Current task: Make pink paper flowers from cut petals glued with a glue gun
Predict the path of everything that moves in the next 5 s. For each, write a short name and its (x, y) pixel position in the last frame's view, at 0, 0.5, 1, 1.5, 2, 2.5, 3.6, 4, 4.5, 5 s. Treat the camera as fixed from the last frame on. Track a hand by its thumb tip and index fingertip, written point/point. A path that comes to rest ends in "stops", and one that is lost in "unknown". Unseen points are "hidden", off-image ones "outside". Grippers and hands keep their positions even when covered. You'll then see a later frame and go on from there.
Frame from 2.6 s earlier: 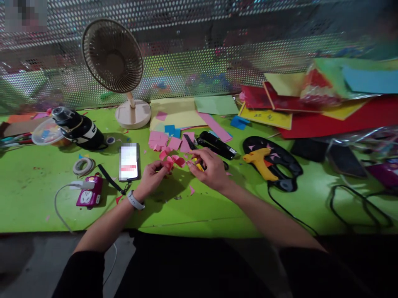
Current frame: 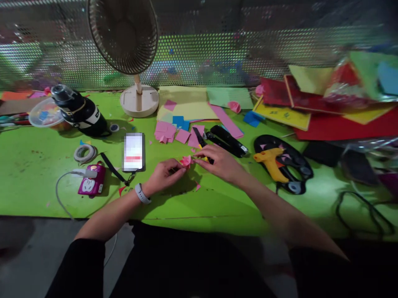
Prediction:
small pink paper square: (182, 136) (182, 136) (182, 136) (183, 139) (180, 153) (175, 149) (175, 151) (172, 149) (173, 153) (174, 154)
black-handled scissors: (235, 160) (235, 160) (235, 160) (235, 160) (235, 160) (223, 160) (210, 167) (198, 167) (195, 175) (196, 175)
left hand: (187, 171)/(186, 173) (188, 171)/(188, 171) (184, 170)/(185, 165) (181, 165)/(183, 161) (183, 162)/(180, 157) (179, 156)/(176, 151) (181, 158)/(181, 157) (178, 154)/(178, 154) (181, 158)/(180, 158) (183, 158)/(182, 159)
right hand: (195, 161)/(193, 159) (228, 154)/(223, 155) (191, 142)/(191, 139) (181, 139)/(183, 128) (183, 153)/(177, 148) (223, 164)/(226, 161) (214, 177)/(213, 169) (197, 177)/(200, 176) (191, 187)/(198, 181) (190, 186)/(198, 181)

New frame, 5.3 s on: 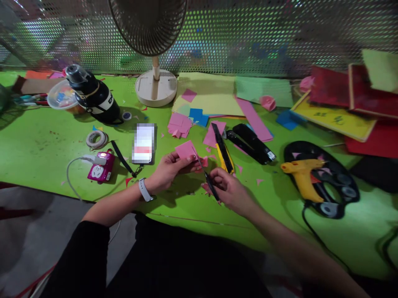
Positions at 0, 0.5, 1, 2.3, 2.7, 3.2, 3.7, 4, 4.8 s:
small pink paper square: (186, 151) (186, 152) (188, 154) (191, 160) (179, 153) (182, 155) stops
black-handled scissors: (208, 179) (207, 177) (208, 177) (208, 179) (251, 162) hidden hidden hidden (256, 174)
left hand: (195, 158)/(195, 158) (194, 158)/(194, 158) (197, 160)/(197, 160) (190, 154)/(193, 157) (185, 151)/(184, 144) (189, 157)/(191, 149) (191, 161)/(193, 153) (192, 161)/(193, 154) (205, 177)/(202, 173)
right hand: (200, 187)/(210, 184) (201, 184)/(210, 185) (201, 184)/(211, 184) (203, 183)/(210, 184) (245, 167)/(257, 172) (237, 159)/(234, 159) (209, 157)/(211, 155) (213, 157)/(211, 157) (210, 169)/(204, 163)

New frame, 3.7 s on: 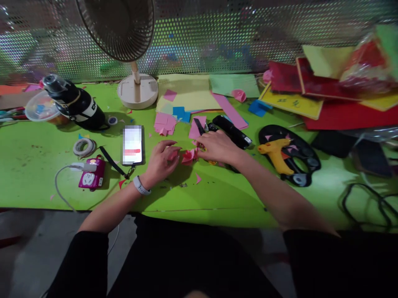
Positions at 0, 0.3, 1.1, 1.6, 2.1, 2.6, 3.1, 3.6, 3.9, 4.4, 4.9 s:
partly assembled pink paper flower: (188, 156) (188, 156) (190, 155) (188, 158) (187, 158) (187, 158) (188, 156) (177, 156) (174, 156) (187, 157) (196, 157)
small piece of tape: hidden hidden hidden hidden hidden hidden hidden hidden (147, 102) (200, 139) (202, 147)
left hand: (179, 156)/(180, 149) (180, 157)/(181, 150) (193, 168)/(190, 166) (192, 169)/(191, 167) (192, 169)/(189, 169) (190, 165)/(189, 166) (189, 161)/(187, 162) (184, 158)/(184, 162) (182, 158)/(183, 162) (180, 146)/(180, 148) (198, 150)/(198, 147)
right hand: (195, 151)/(198, 149) (199, 150)/(198, 151) (196, 161)/(191, 155) (193, 163)/(190, 164) (193, 164)/(190, 164) (194, 160)/(195, 162) (197, 158)/(196, 159) (152, 103)/(156, 98) (145, 104)/(147, 100) (201, 140)/(202, 139) (203, 151)/(203, 154)

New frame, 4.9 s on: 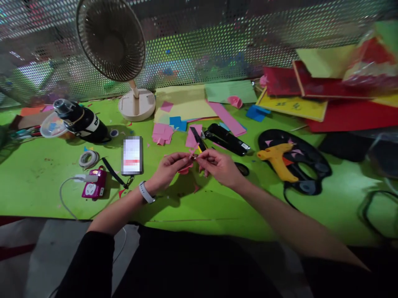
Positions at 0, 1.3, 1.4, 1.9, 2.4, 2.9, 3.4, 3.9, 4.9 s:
left hand: (190, 160)/(192, 157) (190, 165)/(190, 165) (190, 166)/(190, 165) (190, 167)/(191, 165) stops
right hand: (195, 161)/(197, 163) (192, 170)/(190, 169) (191, 171)/(190, 170) (192, 171)/(191, 171) (193, 171)/(191, 173) (193, 172)/(189, 175) (193, 172)/(188, 170) stops

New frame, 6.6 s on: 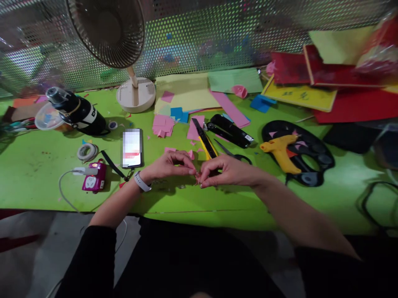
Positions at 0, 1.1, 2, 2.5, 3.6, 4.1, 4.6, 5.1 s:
partly assembled pink paper flower: (198, 177) (187, 161) (192, 162) stops
left hand: (195, 173)/(196, 169) (190, 154)/(193, 153) (196, 162)/(197, 160) (195, 162)/(198, 160) (194, 161)/(190, 163) (195, 162)/(193, 162) (196, 165)/(193, 162) (194, 162)/(192, 160)
right hand: (202, 186)/(201, 185) (204, 153)/(198, 151) (200, 162)/(192, 160) (200, 164)/(193, 163) (195, 166)/(189, 163) stops

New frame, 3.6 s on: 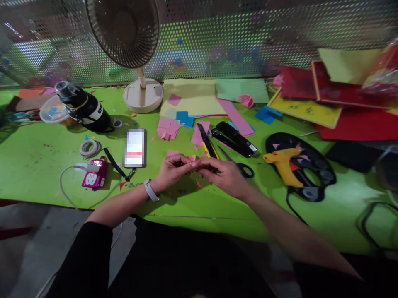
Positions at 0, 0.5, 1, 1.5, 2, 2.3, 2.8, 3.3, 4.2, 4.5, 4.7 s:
partly assembled pink paper flower: (194, 164) (194, 164) (195, 164) (196, 164) (196, 164) (196, 164) (195, 165) (189, 164) (180, 163) (181, 163) (183, 163)
small piece of tape: hidden hidden hidden hidden hidden hidden hidden hidden (154, 102) (156, 101) (177, 126)
left hand: (199, 166)/(194, 168) (199, 167)/(197, 166) (200, 170)/(198, 166) (198, 166)/(197, 164) (198, 168)/(196, 165) (199, 168)/(198, 165) (199, 169)/(197, 166) (190, 156)/(185, 158) (178, 165)/(177, 166) (178, 165)/(178, 164) (180, 166)/(178, 163)
right hand: (198, 170)/(192, 167) (198, 170)/(192, 170) (198, 171)/(190, 170) (198, 169)/(192, 168) (198, 169)/(192, 169) (198, 169)/(191, 170) (197, 171)/(189, 170) (199, 169)/(196, 170) (148, 104)/(152, 103) (154, 104)/(159, 103) (177, 127)/(179, 129)

